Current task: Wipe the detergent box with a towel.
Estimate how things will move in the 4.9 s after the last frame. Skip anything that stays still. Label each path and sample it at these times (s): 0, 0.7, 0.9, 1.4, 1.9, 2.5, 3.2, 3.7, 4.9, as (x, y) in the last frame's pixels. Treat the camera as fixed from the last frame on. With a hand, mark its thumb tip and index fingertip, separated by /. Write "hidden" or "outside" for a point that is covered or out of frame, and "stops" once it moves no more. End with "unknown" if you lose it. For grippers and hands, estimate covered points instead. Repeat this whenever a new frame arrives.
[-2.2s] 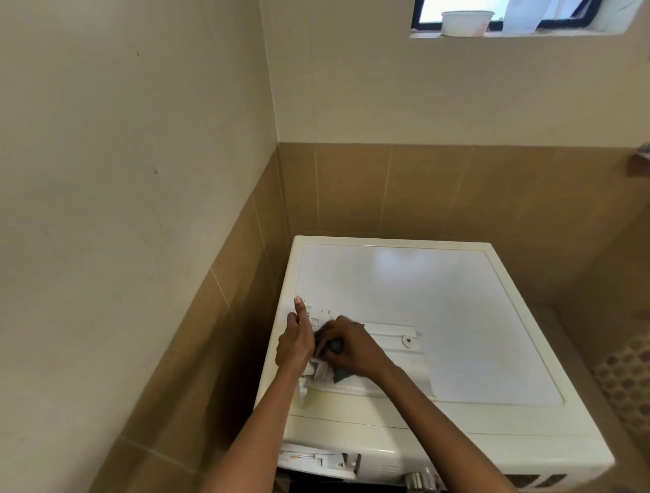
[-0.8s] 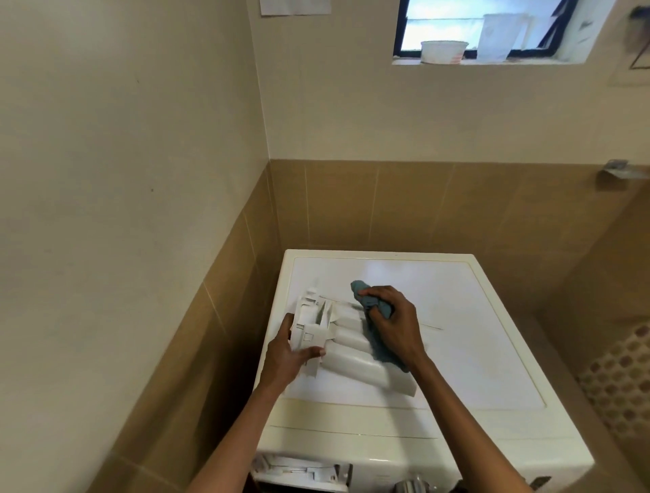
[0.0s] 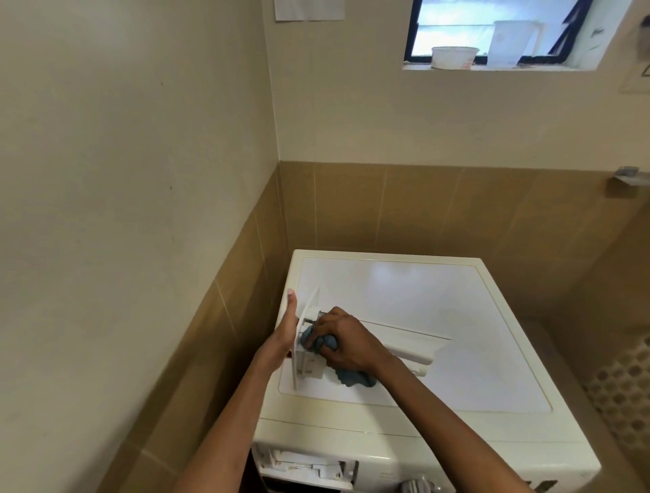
white detergent drawer: (360, 352) (361, 352) (362, 353) (361, 353) (361, 352) (362, 353) (362, 355) (361, 351) (377, 354)
blue towel: (333, 355) (323, 328) (324, 329) (327, 348) (327, 343) (329, 326) (338, 353) (342, 342) (353, 345)
left hand: (308, 284)/(318, 312) (311, 289)/(310, 283) (311, 289)/(314, 285) (312, 290)/(313, 285) (312, 290)/(313, 287) (312, 290)/(313, 288) (313, 291)/(312, 288) (312, 291)/(309, 287) (322, 309)/(326, 286)
right hand: (316, 343)/(304, 340) (319, 368)/(315, 345) (316, 336)/(313, 326) (308, 348)/(309, 335) (322, 322)/(322, 297) (333, 336)/(326, 321) (338, 353)/(327, 355) (343, 334)/(328, 325) (346, 326)/(334, 316)

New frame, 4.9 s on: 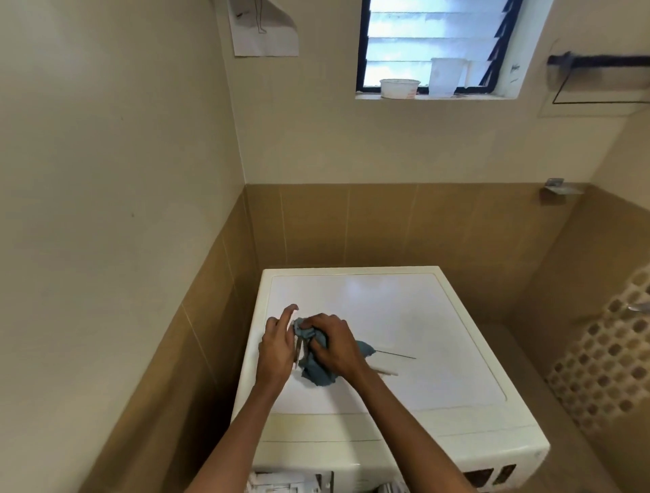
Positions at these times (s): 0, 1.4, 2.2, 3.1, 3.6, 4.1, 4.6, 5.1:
white detergent drawer: (343, 362) (337, 367) (332, 360) (337, 327) (337, 328) (333, 334) (337, 338) (338, 345)
blue towel: (320, 356) (309, 369) (383, 355) (405, 341) (409, 335) (359, 297) (367, 288) (353, 307)
left hand: (289, 324)/(292, 301) (280, 382)/(279, 350) (280, 361)/(277, 336) (292, 314)/(289, 260) (294, 282)/(295, 285) (270, 281)/(301, 292) (282, 287)/(305, 298) (285, 293)/(299, 302)
right hand: (312, 338)/(301, 330) (304, 353)/(289, 355) (391, 326)/(383, 320) (378, 296)/(377, 295) (389, 284)/(402, 280) (297, 272)/(298, 268) (345, 272)/(336, 261) (304, 302)/(289, 287)

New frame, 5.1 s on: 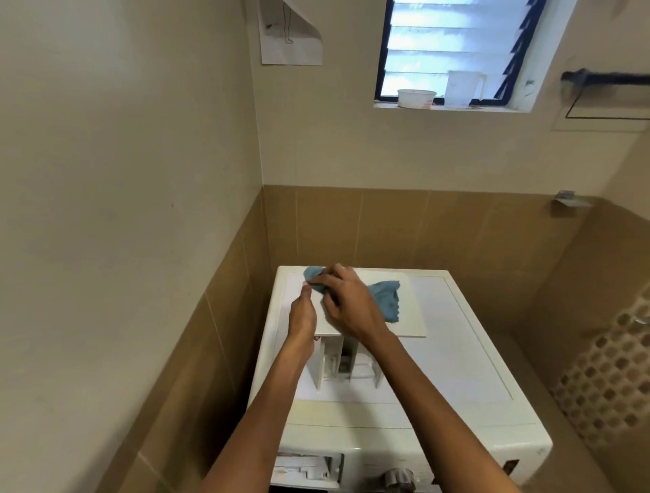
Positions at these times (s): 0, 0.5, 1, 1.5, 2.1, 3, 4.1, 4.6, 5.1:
white detergent drawer: (354, 333) (356, 330) (358, 334) (360, 331) (358, 328) (372, 313) (366, 312) (366, 303) (347, 332)
blue towel: (371, 298) (398, 312) (396, 300) (410, 287) (382, 322) (439, 345) (403, 313) (398, 313) (368, 345)
left hand: (308, 283)/(319, 293) (340, 286)/(325, 284) (333, 285)/(322, 285) (333, 288)/(328, 284) (311, 281)/(327, 296) (330, 274)/(340, 275) (343, 377)/(339, 377) (356, 310)/(331, 274) (329, 274)/(336, 283)
right hand: (326, 291)/(312, 277) (383, 326)/(365, 333) (346, 300)/(329, 286) (412, 283)/(405, 275) (332, 321)/(323, 313) (418, 269)/(404, 290) (392, 267)/(384, 282) (385, 263)/(391, 267) (343, 319)/(371, 306)

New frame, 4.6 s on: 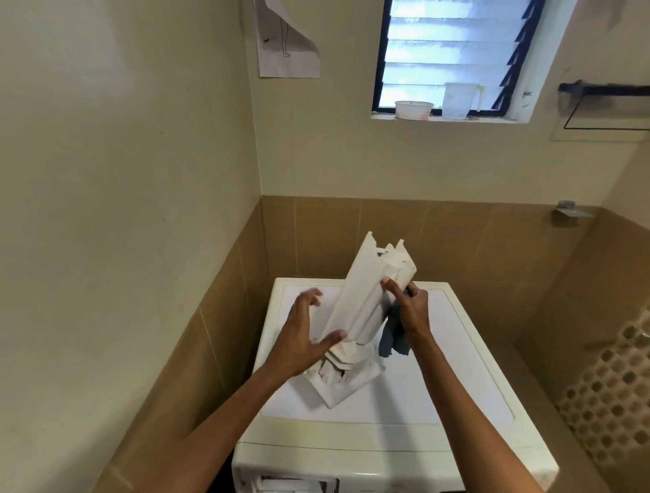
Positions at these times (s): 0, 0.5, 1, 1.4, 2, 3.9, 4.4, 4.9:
white detergent drawer: (361, 320) (341, 350) (331, 359) (326, 363) (331, 370) hidden (331, 366) (327, 353)
blue towel: (394, 330) (363, 364) (387, 314) (339, 316) (350, 340) (384, 320) (384, 346) (399, 334)
left hand: (349, 329)/(325, 291) (323, 290)/(331, 299) (294, 300)/(302, 299) (286, 301)/(303, 308) (293, 308)/(303, 309) unknown
right hand: (381, 279)/(387, 283) (337, 337)/(366, 322) (377, 303)/(381, 274) (316, 325)/(303, 308) (318, 332)/(316, 317) (385, 321)/(371, 315) (355, 318)/(347, 310) (388, 310)/(389, 313)

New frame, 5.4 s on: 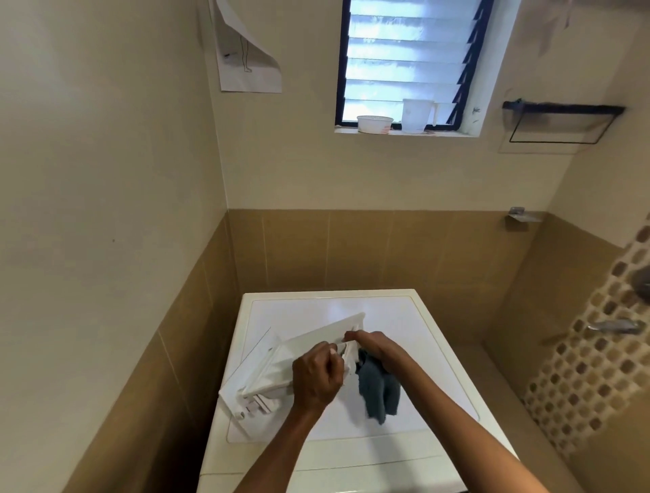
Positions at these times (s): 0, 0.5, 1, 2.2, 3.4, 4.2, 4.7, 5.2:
white detergent drawer: (295, 371) (317, 372) (312, 379) (312, 379) (339, 374) stops
blue towel: (377, 386) (391, 389) (374, 335) hidden (512, 372) (568, 364) (602, 378) (640, 390)
left hand: (339, 347)/(337, 363) (272, 369)/(248, 375) (255, 361)/(254, 360) (256, 366)/(253, 360) (560, 323)/(536, 324) (618, 361)/(586, 350) outside/(608, 359) (641, 317)/outside
right hand: (342, 335)/(351, 346) (363, 343)/(367, 352) (360, 312)/(368, 313) (362, 355)/(362, 353) (564, 380)/(564, 375) outside/(640, 337) outside outside

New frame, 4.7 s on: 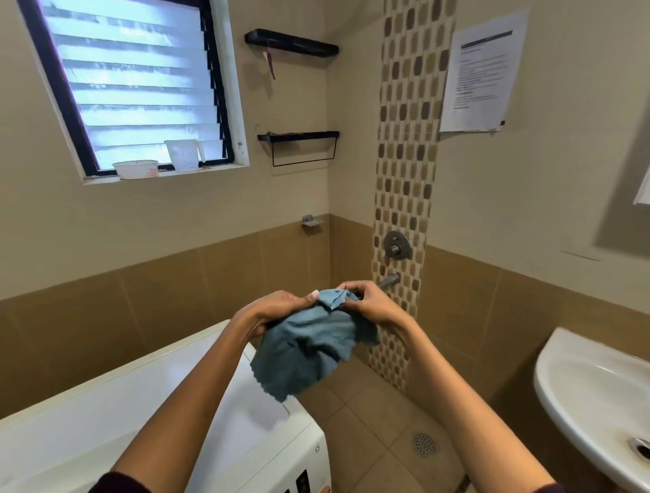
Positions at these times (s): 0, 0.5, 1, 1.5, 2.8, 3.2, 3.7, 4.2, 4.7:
blue towel: (308, 342) (328, 338) (313, 327) (317, 330) (434, 313) (551, 341) outside outside outside
left hand: (321, 299)/(313, 324) (316, 285)/(327, 298) (300, 278)/(317, 290) (303, 297)/(309, 301) (405, 304)/(400, 266) (507, 314)/(506, 280) outside outside outside
right hand: (333, 304)/(330, 302) (383, 290)/(365, 334) (367, 294)/(328, 319) (343, 312)/(342, 309) (459, 326)/(505, 285) (589, 355)/(607, 333) outside outside outside

